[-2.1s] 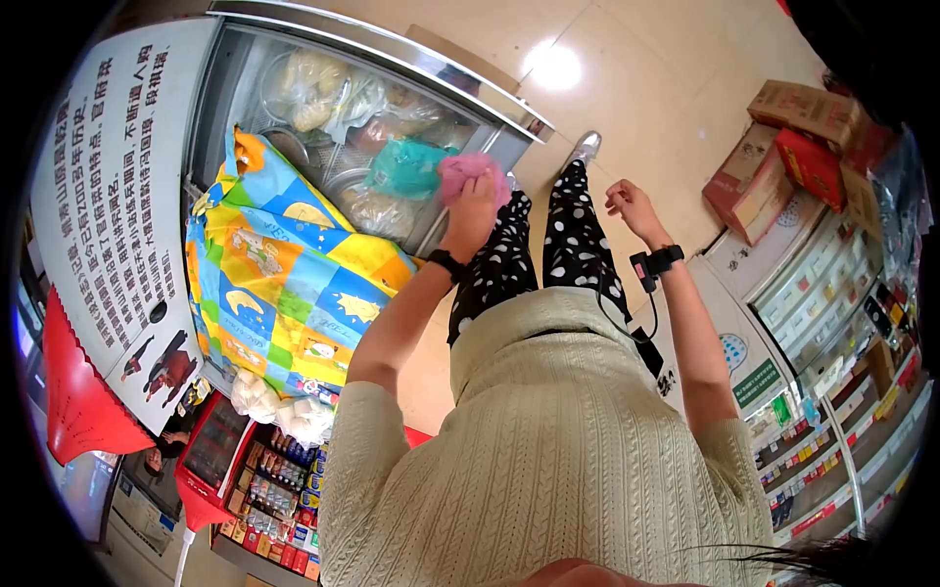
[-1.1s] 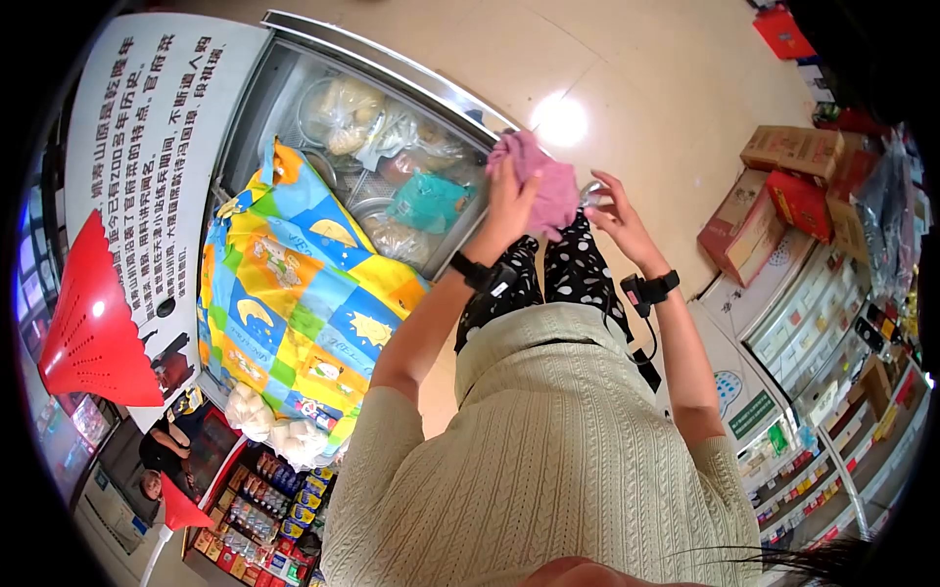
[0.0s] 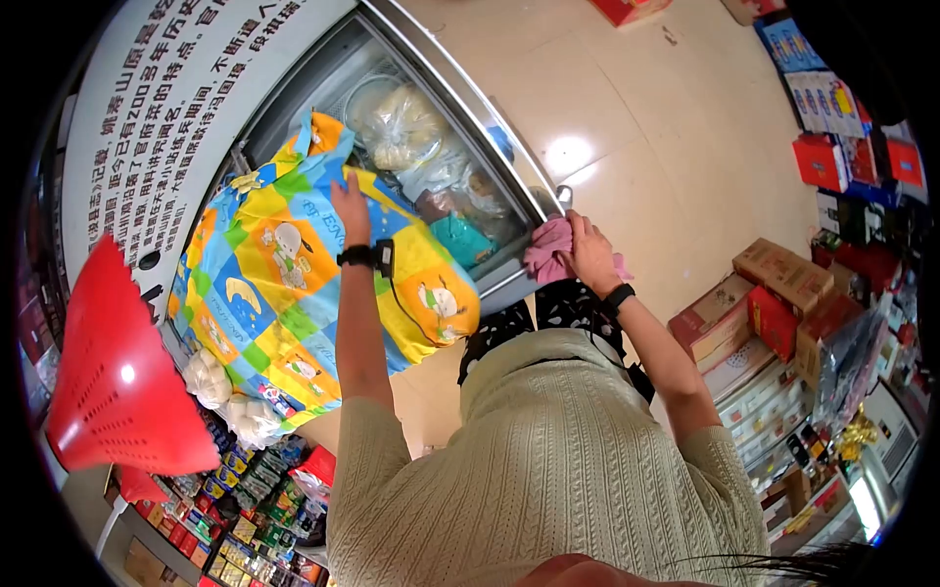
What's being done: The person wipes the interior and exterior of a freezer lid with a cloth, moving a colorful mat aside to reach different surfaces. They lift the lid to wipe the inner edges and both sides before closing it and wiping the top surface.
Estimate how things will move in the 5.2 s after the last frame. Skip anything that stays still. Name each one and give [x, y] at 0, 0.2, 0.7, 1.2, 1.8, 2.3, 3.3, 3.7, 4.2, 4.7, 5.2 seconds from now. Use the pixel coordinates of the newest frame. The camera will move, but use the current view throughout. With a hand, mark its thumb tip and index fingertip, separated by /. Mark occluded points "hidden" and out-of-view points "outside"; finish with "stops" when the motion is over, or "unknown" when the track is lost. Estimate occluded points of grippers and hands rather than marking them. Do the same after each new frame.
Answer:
pink cleaning cloth: [551, 249] [548, 228] [508, 165] [545, 122] [488, 94] [528, 122] [510, 87] [549, 151] [562, 168] [554, 161] [548, 144]
colorful cartoon mat: [308, 279] [323, 252] [318, 241] [306, 246] stops
white freezer lid: [470, 103] [462, 83] [479, 59] [479, 80] [473, 66] [474, 64] [478, 77] stops
left hand: [354, 161]/[354, 164] [386, 110]/[367, 103] [420, 105]/[383, 95] [445, 40]/[416, 37] [438, 46]/[414, 39] [441, 44]/[413, 39] [449, 45]/[414, 40] stops
right hand: [562, 245]/[571, 207] [556, 221]/[560, 190] [512, 157]/[518, 130] [552, 135]/[544, 101] [473, 95]/[469, 83] [520, 141]/[510, 122] [488, 95]/[486, 92] [537, 165]/[528, 153] [552, 180]/[545, 171] [545, 172]/[537, 161] [538, 159]/[529, 149]

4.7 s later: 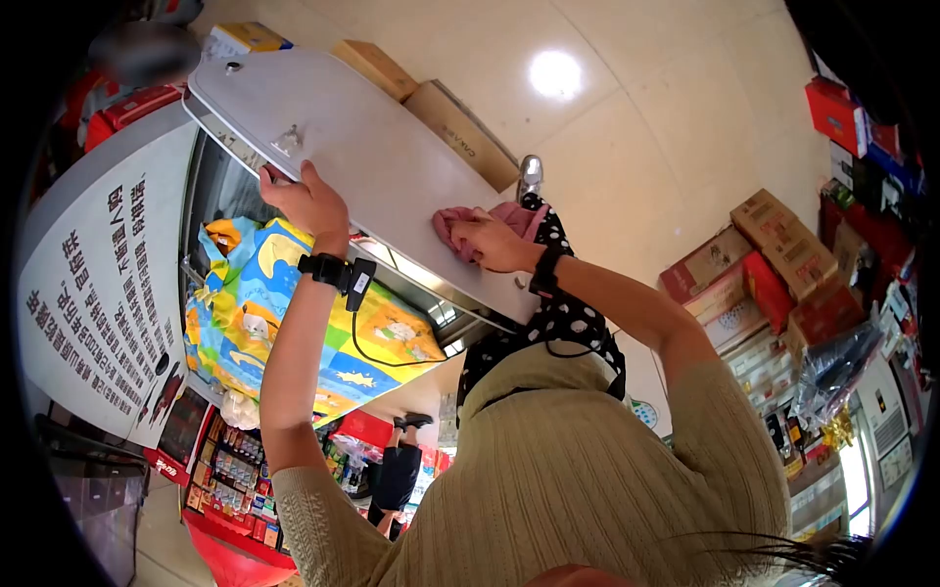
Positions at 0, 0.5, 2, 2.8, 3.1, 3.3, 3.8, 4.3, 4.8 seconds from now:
pink cleaning cloth: [479, 229] [468, 211] [492, 250] [544, 317] [514, 301] [545, 320] [548, 323] [562, 286] [558, 232]
white freezer lid: [370, 166] [366, 166] [391, 187] [415, 200] [409, 199] [409, 201] [411, 200] [415, 199] [417, 196]
right hand: [470, 245]/[457, 239] [459, 234]/[445, 227] [464, 281]/[460, 281] [543, 335]/[535, 329] [516, 317]/[509, 311] [544, 332]/[539, 330] [546, 334]/[540, 328] [549, 290]/[546, 284] [529, 234]/[517, 224]

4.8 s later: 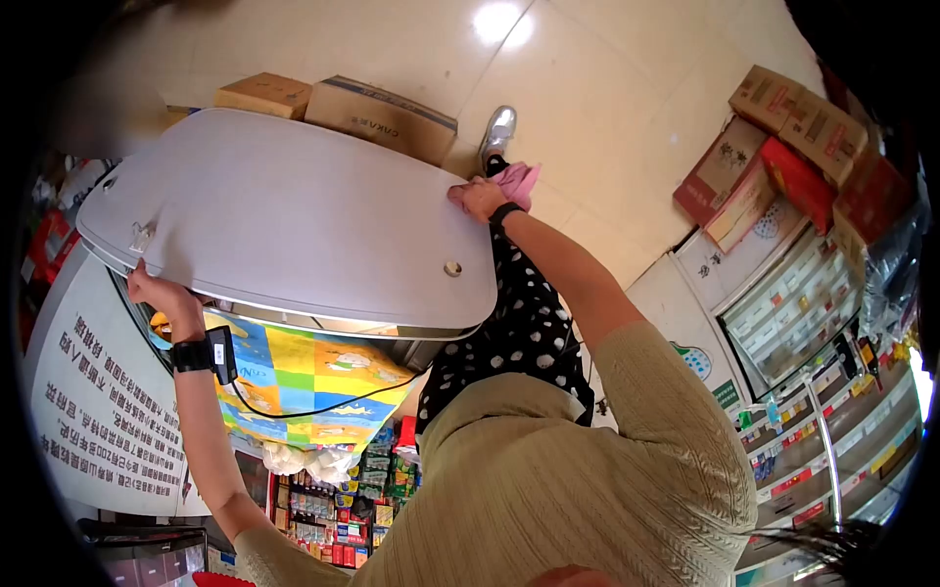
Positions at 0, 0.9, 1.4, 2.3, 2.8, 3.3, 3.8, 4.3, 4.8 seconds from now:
pink cleaning cloth: [507, 185] [487, 205] [527, 195] [489, 250] [483, 207] [509, 245] [503, 185] [518, 176] [490, 185]
white freezer lid: [294, 217] [281, 214] [284, 220] [303, 239] [322, 218] [295, 208] [275, 216] [270, 231] [300, 242]
left hand: [143, 256]/[139, 259] [144, 252]/[134, 266] [141, 254]/[137, 260] [238, 297]/[251, 260] [241, 294]/[251, 274] [238, 294]/[250, 281] [242, 295]/[243, 301] [361, 352]/[361, 338] [380, 341]/[386, 327]
right hand: [469, 201]/[453, 194] [466, 235]/[444, 224] [487, 217]/[478, 212] [475, 258]/[464, 244] [466, 212]/[454, 202] [483, 232]/[479, 237] [486, 153]/[474, 149] [512, 182]/[501, 150] [479, 194]/[477, 182]

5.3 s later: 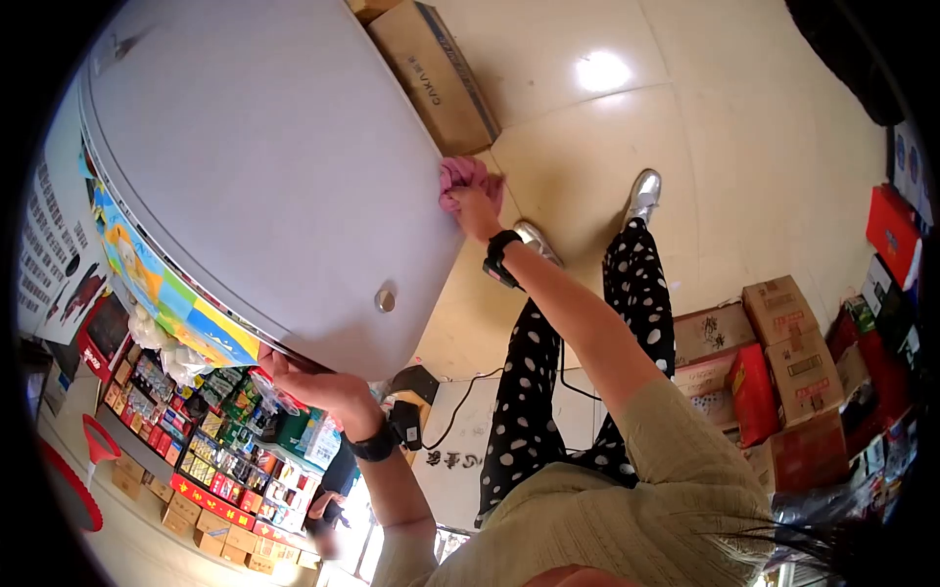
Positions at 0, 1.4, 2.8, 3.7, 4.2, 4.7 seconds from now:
pink cleaning cloth: [468, 183] [353, 224] [314, 198] [307, 121] [398, 199] [349, 110]
white freezer lid: [264, 176] [238, 160] [234, 149] [219, 122] [226, 108] [234, 118]
left hand: [271, 356]/[271, 323] [273, 350]/[260, 321] [280, 333]/[270, 320] [279, 329]/[270, 321] [276, 326]/[264, 321] [297, 339]/[284, 325]
right hand: [457, 205]/[446, 192] [341, 273]/[314, 258] [311, 242]/[269, 222] [302, 151]/[277, 116] [383, 205]/[363, 179] [346, 119]/[328, 97]

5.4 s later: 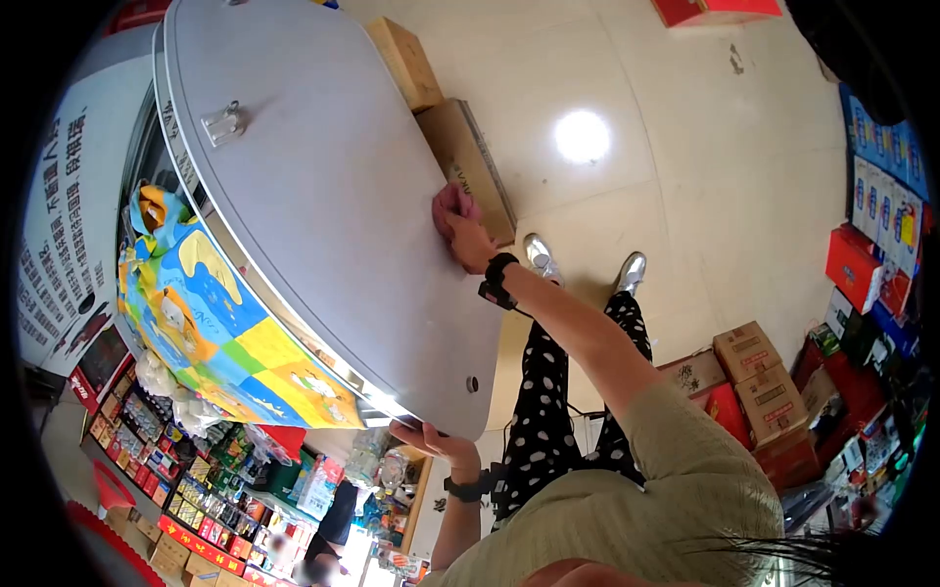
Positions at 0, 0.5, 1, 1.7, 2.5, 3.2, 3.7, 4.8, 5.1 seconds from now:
pink cleaning cloth: [454, 211] [434, 306] [428, 298] [436, 276] [424, 335] [431, 290] [451, 342] [473, 365] [477, 346]
white freezer lid: [331, 205] [319, 223] [322, 221] [327, 234] [350, 251] [347, 258] [357, 255] [370, 270] [364, 274]
left hand: [422, 421]/[412, 412] [322, 393]/[317, 376] [303, 362]/[304, 349] [310, 336]/[309, 333] [296, 333]/[307, 322] [299, 326]/[305, 325] [304, 324]/[305, 326] stops
right hand: [455, 233]/[441, 213] [442, 350]/[405, 321] [440, 336]/[402, 308] [438, 293]/[415, 261] [444, 377]/[398, 367] [438, 319]/[414, 298] [447, 365]/[425, 335] [465, 392]/[463, 375] [470, 356]/[465, 340]

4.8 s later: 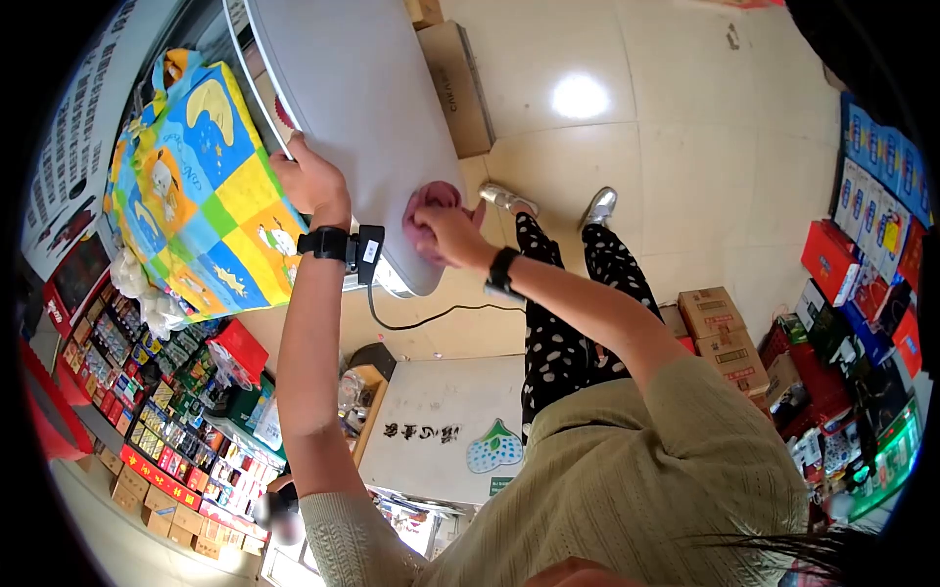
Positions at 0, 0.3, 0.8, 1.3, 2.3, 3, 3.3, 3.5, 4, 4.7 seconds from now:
pink cleaning cloth: [435, 214] [442, 207] [400, 190] [429, 251] [426, 214] [435, 247] [432, 236] [455, 258] [412, 198] [413, 201]
white freezer lid: [360, 95] [353, 99] [359, 108] [365, 115] [366, 111] [369, 112] [372, 111] [369, 111] stops
right hand: [423, 241]/[424, 222] [434, 216]/[431, 199] [394, 212]/[389, 200] [413, 275]/[405, 262] [402, 248]/[388, 235] [411, 273]/[402, 254] [401, 267]/[395, 242] [426, 292]/[419, 272] [395, 248]/[390, 209] [391, 224]/[377, 194]

